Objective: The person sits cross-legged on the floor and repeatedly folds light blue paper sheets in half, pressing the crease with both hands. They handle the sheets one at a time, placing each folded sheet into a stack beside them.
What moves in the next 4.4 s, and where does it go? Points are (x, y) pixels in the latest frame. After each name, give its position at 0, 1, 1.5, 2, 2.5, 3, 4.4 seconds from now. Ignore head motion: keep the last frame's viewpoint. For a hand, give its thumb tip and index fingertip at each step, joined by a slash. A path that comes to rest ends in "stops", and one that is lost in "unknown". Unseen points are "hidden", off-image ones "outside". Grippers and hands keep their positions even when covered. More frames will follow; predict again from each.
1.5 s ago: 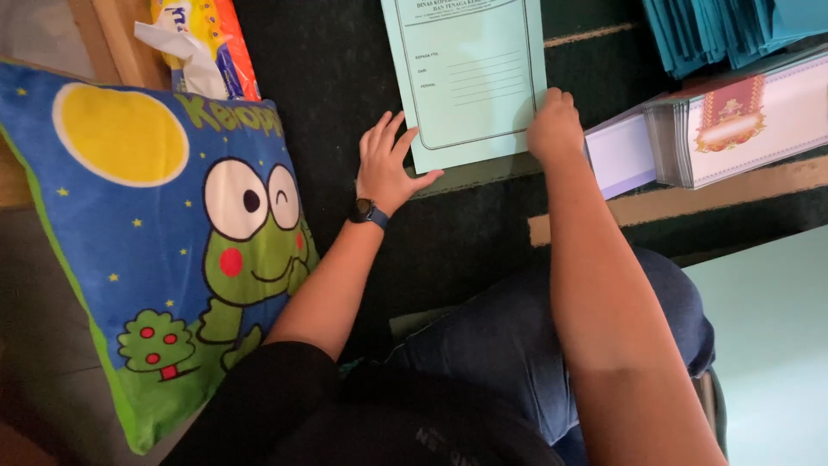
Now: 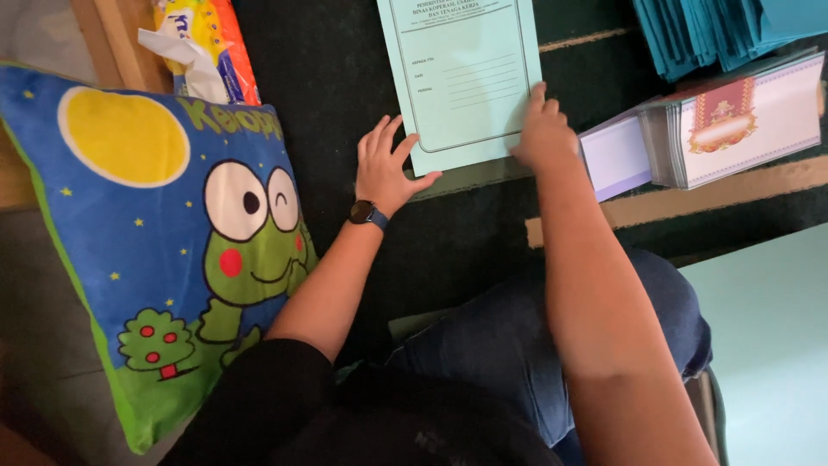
light blue printed paper folder: (461, 62) (457, 60) (476, 70) (503, 131) stops
light blue printed paper folder: (770, 339) (770, 339) (770, 339) (770, 339) (759, 333) (758, 334) (744, 325)
left hand: (440, 172)/(416, 137) (425, 164)/(421, 147) (431, 159)/(419, 148) outside outside outside outside
right hand: (516, 151)/(541, 89) (510, 159)/(521, 145) (741, 396)/(759, 376) outside outside outside outside

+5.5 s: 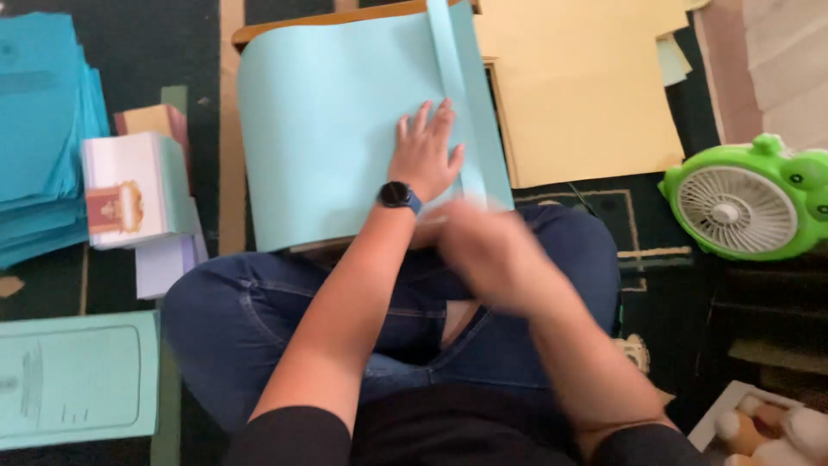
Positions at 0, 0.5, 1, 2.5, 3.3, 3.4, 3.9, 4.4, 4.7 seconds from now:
light blue printed paper folder: (366, 129) (366, 131) (370, 133) (367, 124) (356, 125) (358, 122) (393, 108) (368, 129) (368, 125)
left hand: (459, 148)/(452, 116) (455, 145)/(451, 109) (456, 143)/(446, 106) (444, 134)/(447, 104) (470, 111)/(451, 114) (460, 104)/(453, 106) (353, 86)/(356, 90) (288, 155)/(270, 134) (327, 154)/(297, 120)
right hand: (442, 250)/(425, 248) (454, 113)/(450, 79) (441, 81)/(442, 46) (481, 187)/(478, 155) (467, 177)/(465, 161) (473, 169)/(471, 152) (480, 140)/(462, 130) (403, 194)/(410, 159) (400, 193)/(408, 155)

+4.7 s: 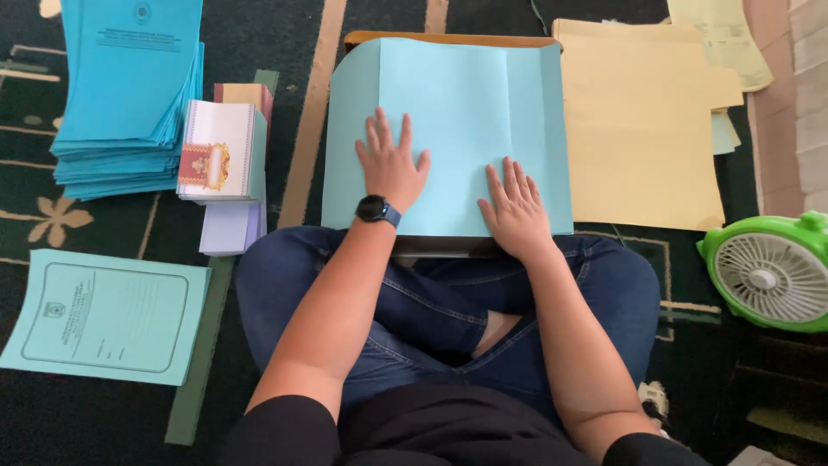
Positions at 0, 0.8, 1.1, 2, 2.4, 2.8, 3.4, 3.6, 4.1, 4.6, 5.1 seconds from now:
light blue printed paper folder: (444, 138) (443, 142) (443, 145) (443, 142) (440, 144) (442, 141) (444, 140) (444, 144) (419, 97) (471, 119) (463, 128)
left hand: (421, 154)/(402, 119) (427, 157)/(406, 119) (427, 158)/(406, 124) (424, 157)/(405, 121) (424, 159)/(404, 124) (426, 156)/(405, 119) (475, 228)/(451, 168) (457, 248)/(457, 184) (411, 153)/(434, 155) (373, 148)/(375, 133) (383, 162)/(391, 165)
right hand: (478, 201)/(489, 169) (478, 87)/(495, 57) (483, 161)/(500, 129) (482, 129)/(498, 98) (486, 192)/(501, 158) (472, 93)/(488, 61) (488, 182)/(503, 148) (490, 191)/(507, 159) (528, 168)/(520, 149) (528, 193)/(541, 168) (520, 191)/(530, 162)

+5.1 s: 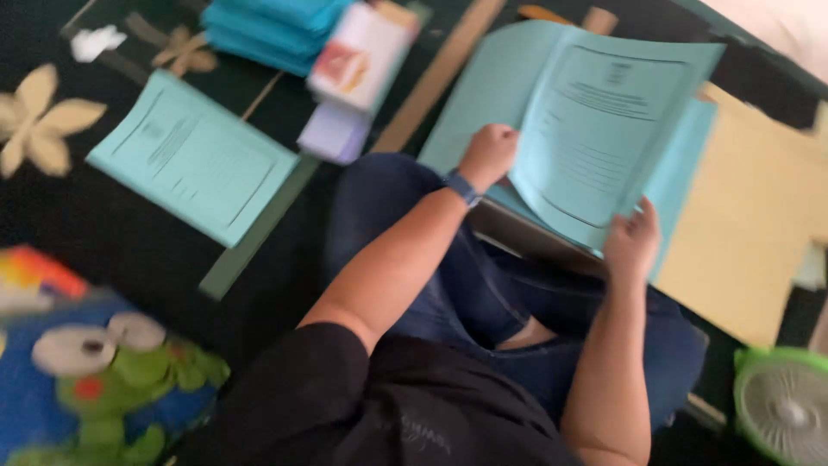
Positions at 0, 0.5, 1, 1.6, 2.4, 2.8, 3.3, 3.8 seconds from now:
light blue printed paper folder: (605, 140) (401, 66) (186, 131) (193, 164) (201, 166) (200, 166) stops
left hand: (516, 136)/(518, 142) (326, 141)/(328, 142) (148, 221)/(150, 213) (227, 235)/(187, 223) (226, 235)/(193, 223) stops
right hand: (622, 222)/(646, 200) (490, 142)/(491, 123) (240, 92)/(227, 86) (264, 138)/(256, 136) (267, 142)/(260, 137) (266, 144)/(260, 138) (265, 143)/(254, 132) (263, 144)/(254, 133)

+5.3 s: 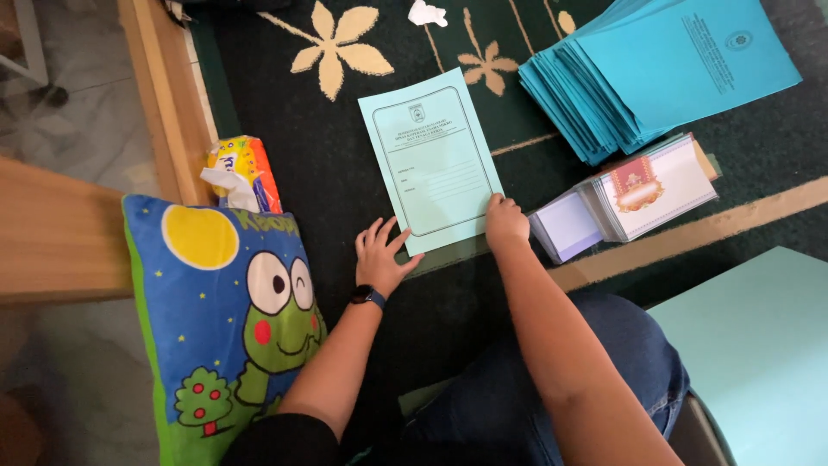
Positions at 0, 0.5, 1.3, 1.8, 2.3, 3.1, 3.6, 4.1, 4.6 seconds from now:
light blue printed paper folder: (431, 162) (434, 161) (462, 186) stops
light blue paper sheet: (757, 349) (757, 349) (757, 349) (772, 380) (791, 393) (778, 385) stops
left hand: (421, 253)/(408, 231) (414, 249)/(410, 235) (506, 246)/(517, 233) outside outside outside outside outside outside
right hand: (498, 216)/(502, 201) (500, 238)/(507, 217) outside outside outside outside outside outside outside

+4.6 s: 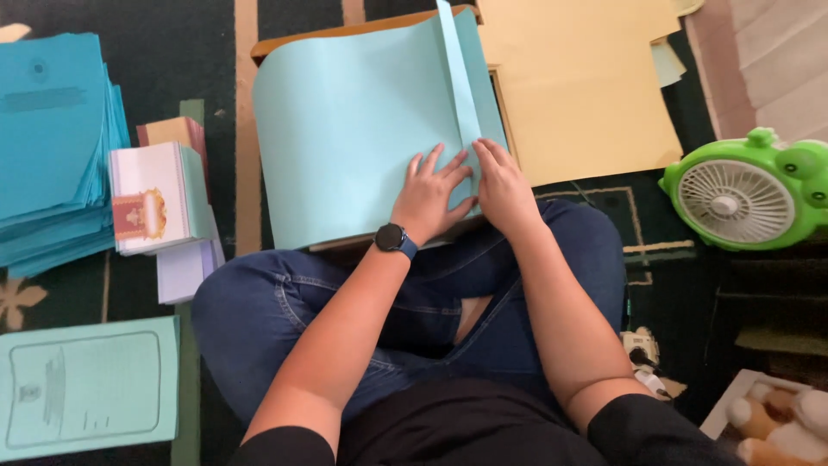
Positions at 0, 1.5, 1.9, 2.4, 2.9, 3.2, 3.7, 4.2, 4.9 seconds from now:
left hand: (473, 199)/(470, 173) (447, 180)/(446, 147) (432, 180)/(422, 146) (431, 174)/(419, 140) (431, 181)/(418, 147) (428, 177)/(417, 142) (426, 180)/(421, 150) (421, 181)/(430, 163) (437, 178)/(440, 161)
right hand: (486, 174)/(474, 142) (449, 108)/(452, 74) (457, 141)/(463, 104) (440, 82)/(444, 50) (445, 100)/(452, 67) (433, 57)/(438, 26) (456, 146)/(468, 110) (485, 186)/(487, 180) (491, 162)/(504, 180)

